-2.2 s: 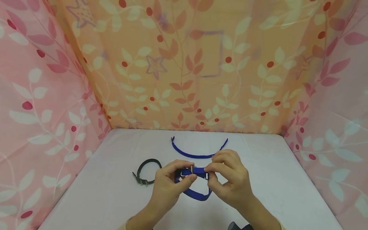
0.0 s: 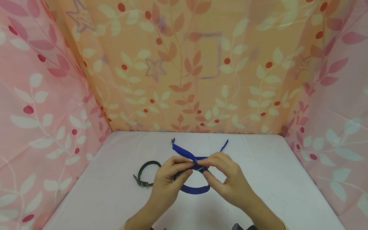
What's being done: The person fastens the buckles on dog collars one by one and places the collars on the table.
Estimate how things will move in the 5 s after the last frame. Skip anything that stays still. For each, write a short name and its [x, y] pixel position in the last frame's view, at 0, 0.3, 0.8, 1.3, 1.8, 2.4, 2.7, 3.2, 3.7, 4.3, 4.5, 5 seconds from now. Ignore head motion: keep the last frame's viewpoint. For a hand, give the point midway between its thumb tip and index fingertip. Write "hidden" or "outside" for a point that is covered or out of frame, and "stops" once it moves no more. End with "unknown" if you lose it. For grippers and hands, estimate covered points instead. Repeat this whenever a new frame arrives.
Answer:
blue dog collar: [193, 174] [193, 174] [194, 179] [193, 178] [191, 180] [191, 183] [192, 184] [192, 182] [190, 172] [196, 164] [198, 161] [201, 159]
left hand: [192, 169] [192, 169] [196, 173] [194, 173] [193, 175] [195, 176] [196, 177] [196, 177] [182, 164] [174, 159] [177, 158] [184, 163]
right hand: [201, 170] [202, 170] [202, 171] [203, 169] [202, 172] [205, 177] [205, 179] [202, 177] [207, 176] [216, 172] [214, 170] [210, 178]

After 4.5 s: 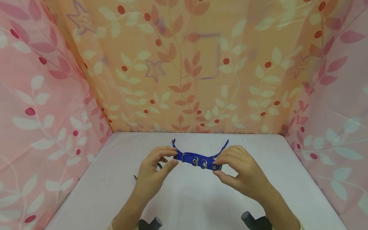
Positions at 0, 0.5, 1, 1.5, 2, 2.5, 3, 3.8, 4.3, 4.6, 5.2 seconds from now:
blue dog collar: [197, 161] [200, 159] [198, 159] [192, 155] [191, 153] [185, 162] [185, 168] [185, 174] [187, 173] stops
left hand: [177, 158] [184, 162] [183, 164] [178, 160] [177, 157] [173, 164] [176, 170] [176, 175] [178, 174] stops
right hand: [214, 170] [209, 177] [211, 164] [208, 158] [203, 157] [195, 165] [195, 170] [194, 176] [195, 175] stops

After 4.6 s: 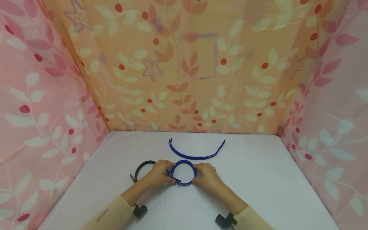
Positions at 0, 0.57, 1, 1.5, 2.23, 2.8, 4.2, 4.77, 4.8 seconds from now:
blue dog collar: [196, 158] [196, 158] [196, 158] [196, 158] [195, 158] [196, 157] [190, 156] [191, 169] [192, 170]
left hand: [175, 175] [176, 175] [174, 165] [169, 146] [167, 143] [170, 145] [160, 130] [161, 141] [161, 142]
right hand: [192, 174] [194, 175] [200, 168] [212, 151] [222, 141] [222, 149] [217, 131] [217, 139] [217, 139]

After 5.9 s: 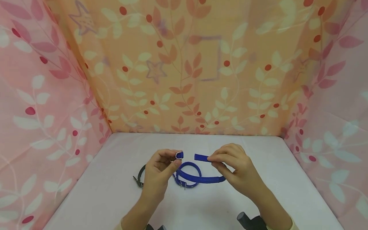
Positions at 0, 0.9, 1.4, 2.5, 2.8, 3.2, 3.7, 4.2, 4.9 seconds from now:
blue dog collar: [200, 174] [198, 175] [199, 177] [200, 181] [203, 186] [200, 183] [196, 180] [196, 183] [200, 178]
left hand: [177, 160] [185, 164] [188, 166] [193, 170] [194, 171] [195, 172] [184, 164] [186, 166] [195, 171]
right hand: [210, 163] [205, 169] [205, 170] [200, 173] [199, 178] [197, 177] [197, 175] [196, 177] [210, 163]

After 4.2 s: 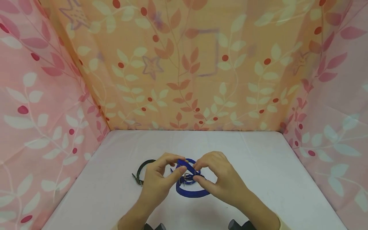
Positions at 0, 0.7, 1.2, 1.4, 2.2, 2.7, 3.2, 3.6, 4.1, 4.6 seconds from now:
left hand: [183, 164] [193, 169] [193, 169] [192, 168] [192, 170] [192, 172] [194, 173] [190, 169] [184, 164] [179, 160]
right hand: [194, 175] [208, 161] [206, 162] [209, 163] [206, 171] [201, 173] [198, 172] [196, 171] [198, 169] [202, 168]

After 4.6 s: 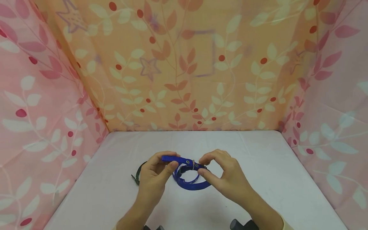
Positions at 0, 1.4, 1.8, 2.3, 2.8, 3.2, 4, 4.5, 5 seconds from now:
blue dog collar: [192, 175] [191, 173] [192, 173] [192, 174] [192, 175] [193, 178] [189, 180] [189, 178] [186, 169]
left hand: [177, 160] [186, 167] [189, 170] [192, 172] [188, 168] [193, 170] [192, 172] [191, 172] [178, 164]

